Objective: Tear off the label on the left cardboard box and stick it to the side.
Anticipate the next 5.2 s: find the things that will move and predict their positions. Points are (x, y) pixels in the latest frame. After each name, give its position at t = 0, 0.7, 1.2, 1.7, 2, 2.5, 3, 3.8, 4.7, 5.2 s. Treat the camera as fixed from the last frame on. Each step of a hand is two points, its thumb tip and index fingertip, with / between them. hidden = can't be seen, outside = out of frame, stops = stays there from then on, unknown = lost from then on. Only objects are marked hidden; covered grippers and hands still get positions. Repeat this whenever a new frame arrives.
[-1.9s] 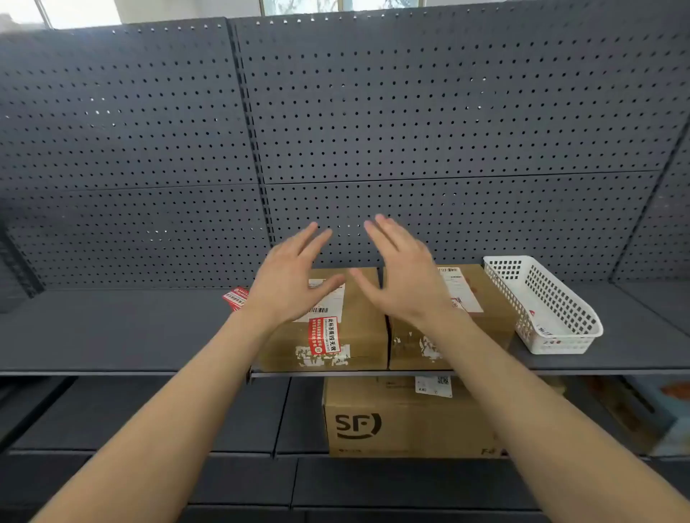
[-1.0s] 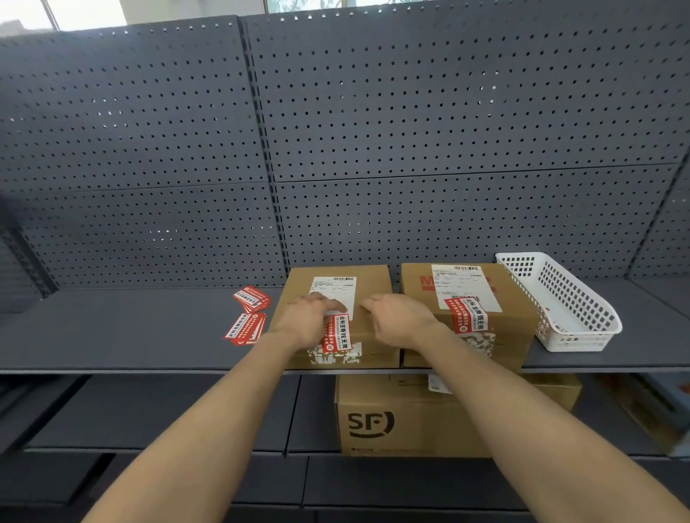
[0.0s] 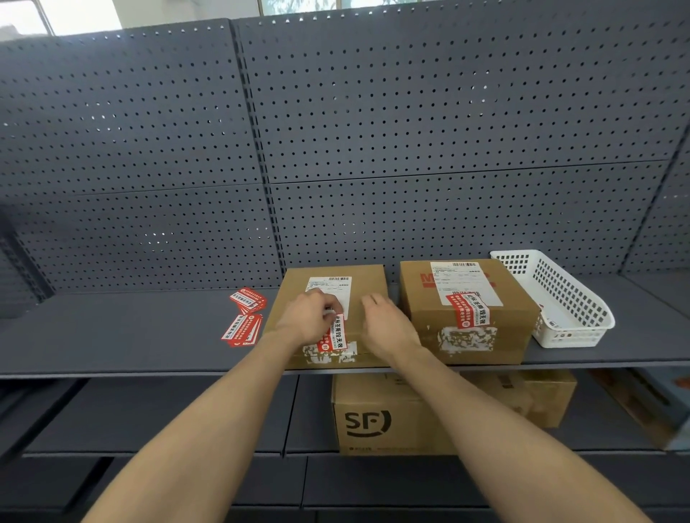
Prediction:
left hand: (333, 311)/(341, 310) (333, 307)/(337, 312) (325, 312)/(330, 316) (320, 315)/(325, 318) (324, 322)/(325, 311) (327, 320)/(325, 312) (329, 324)/(326, 313) (333, 325)/(327, 319) (323, 341)/(325, 329) (320, 340)/(325, 332)
right hand: (374, 319)/(362, 299) (350, 313)/(349, 315) (342, 313)/(344, 309) (338, 317)/(337, 316) (335, 315)/(336, 316) (339, 320)/(342, 321) (337, 320)/(340, 318) (342, 323)/(346, 327) (339, 327)/(340, 325) (346, 340)/(346, 330)

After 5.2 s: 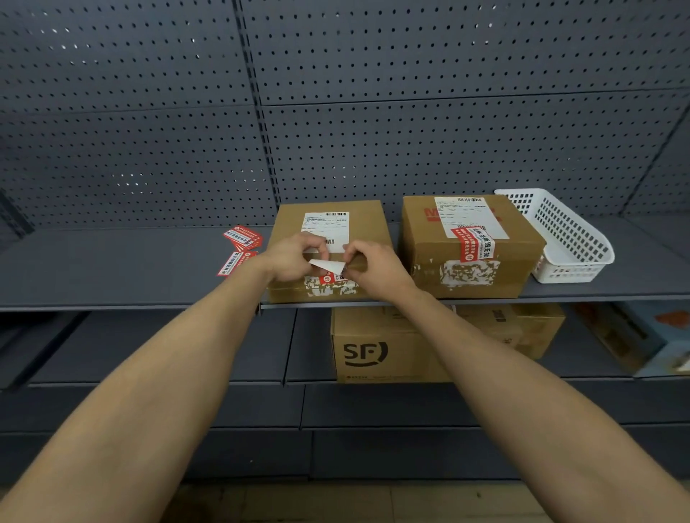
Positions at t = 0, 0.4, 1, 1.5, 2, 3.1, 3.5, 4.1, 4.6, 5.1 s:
red and white sticker label: (329, 270) (329, 278) (327, 281) (331, 283) (328, 286) (332, 298) (334, 286) (339, 280) (330, 277) (336, 286)
left hand: (320, 275)/(326, 266) (314, 278)/(327, 267) (314, 279)/(327, 268) (313, 280)/(326, 271) (313, 282)/(329, 273) (306, 284)/(326, 280) (308, 269)/(327, 268) (331, 272)/(327, 271) (319, 271)/(316, 268) (320, 276)/(311, 280)
right hand: (346, 274)/(347, 264) (348, 274)/(345, 271) (346, 280)/(341, 276) (347, 283)/(344, 272) (349, 282)/(343, 277) (347, 289)/(343, 285) (348, 285)/(349, 282) (350, 283)/(351, 273) (346, 271)/(350, 268) (352, 278)/(360, 276)

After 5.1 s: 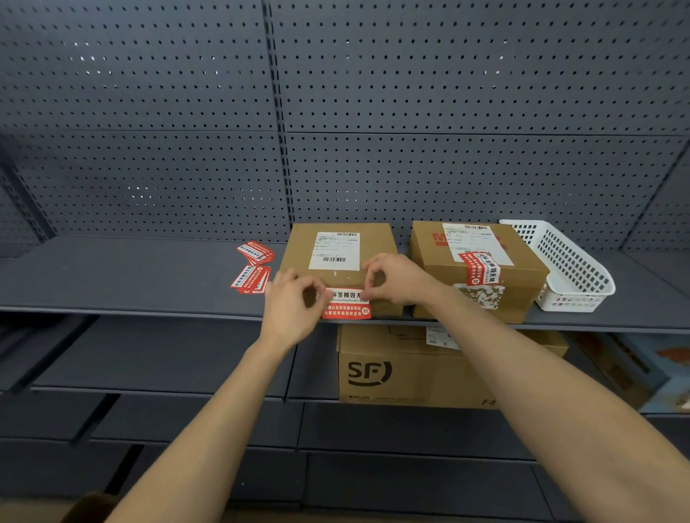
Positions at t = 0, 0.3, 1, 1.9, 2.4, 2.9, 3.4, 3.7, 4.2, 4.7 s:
left hand: (331, 293)/(322, 295) (327, 304)/(318, 305) (325, 298)/(316, 300) (329, 291)/(303, 267) (338, 300)/(302, 269) (335, 313)/(300, 267) (322, 313)/(296, 268) (326, 309)/(295, 271) (327, 308)/(298, 269) (322, 309)/(297, 265)
right hand: (362, 296)/(370, 295) (356, 300)/(367, 299) (356, 297)/(366, 300) (354, 296)/(379, 304) (352, 301)/(377, 310) (355, 317)/(367, 303) (363, 315)/(372, 307) (358, 309)/(374, 306) (358, 311)/(380, 311) (362, 309)/(379, 310)

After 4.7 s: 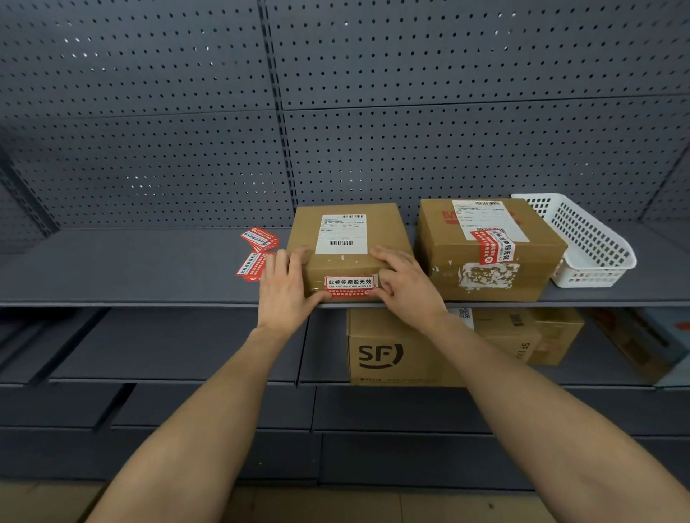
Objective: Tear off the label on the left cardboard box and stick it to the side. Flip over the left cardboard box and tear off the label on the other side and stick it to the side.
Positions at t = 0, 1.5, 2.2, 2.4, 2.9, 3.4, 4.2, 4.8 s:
flat brown cardboard box: (348, 252) (348, 252) (349, 252) (349, 252) (347, 201) (354, 221) (357, 256) (356, 254)
left hand: (330, 294)/(302, 250) (343, 299)/(305, 258) (301, 249)/(287, 242) (303, 253)/(281, 246) (294, 246)/(286, 226) (265, 197)/(292, 212) (303, 254)/(297, 255) (342, 257)/(343, 253)
right hand: (371, 292)/(388, 293) (361, 298)/(373, 269) (394, 235)/(401, 236) (406, 238)/(417, 234) (405, 226)/(407, 219) (430, 185)/(405, 209) (420, 248)/(420, 242) (374, 243)/(369, 242)

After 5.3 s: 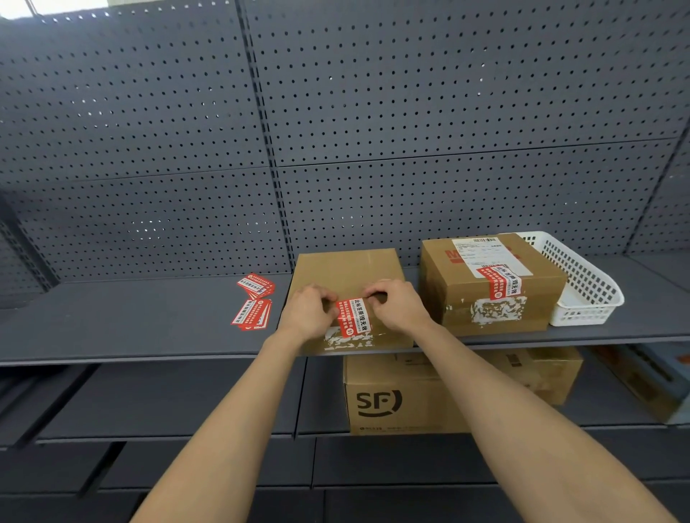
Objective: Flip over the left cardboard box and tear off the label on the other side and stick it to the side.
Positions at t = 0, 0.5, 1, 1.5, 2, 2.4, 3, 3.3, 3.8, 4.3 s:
left hand: (337, 306)/(334, 294) (336, 308)/(333, 294) (338, 311)/(335, 293) (338, 310)/(342, 301) (342, 309)/(356, 289) (345, 309)/(357, 291) (343, 313)/(352, 301) (341, 313)/(351, 303) (345, 315)/(350, 302) (335, 311)/(335, 294)
right hand: (370, 298)/(364, 293) (371, 297)/(365, 292) (370, 301)/(363, 288) (364, 295)/(363, 295) (368, 292)/(363, 300) (359, 297)/(361, 295) (358, 292)/(359, 296) (355, 289)/(360, 298) (356, 296)/(361, 297) (353, 301)/(360, 300)

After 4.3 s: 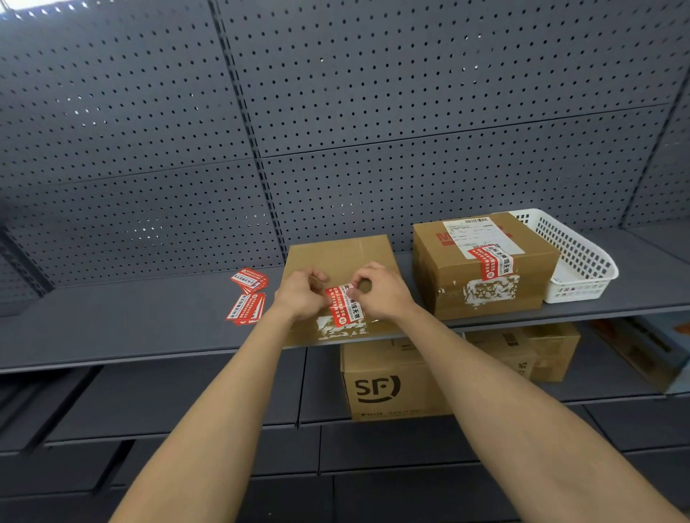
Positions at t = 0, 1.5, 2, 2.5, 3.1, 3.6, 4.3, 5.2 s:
left hand: (328, 301)/(327, 283) (336, 299)/(331, 298) (335, 295)/(330, 294) (334, 300)/(334, 301) (337, 304)/(331, 306) (336, 305)/(330, 298) (337, 303)/(333, 312) (331, 309)/(334, 310)
right hand: (345, 289)/(352, 288) (349, 296)/(354, 295) (348, 302)/(353, 295) (353, 303)/(354, 296) (346, 303)/(353, 297) (346, 299)/(355, 290) (351, 307)/(352, 272) (379, 313)/(361, 264)

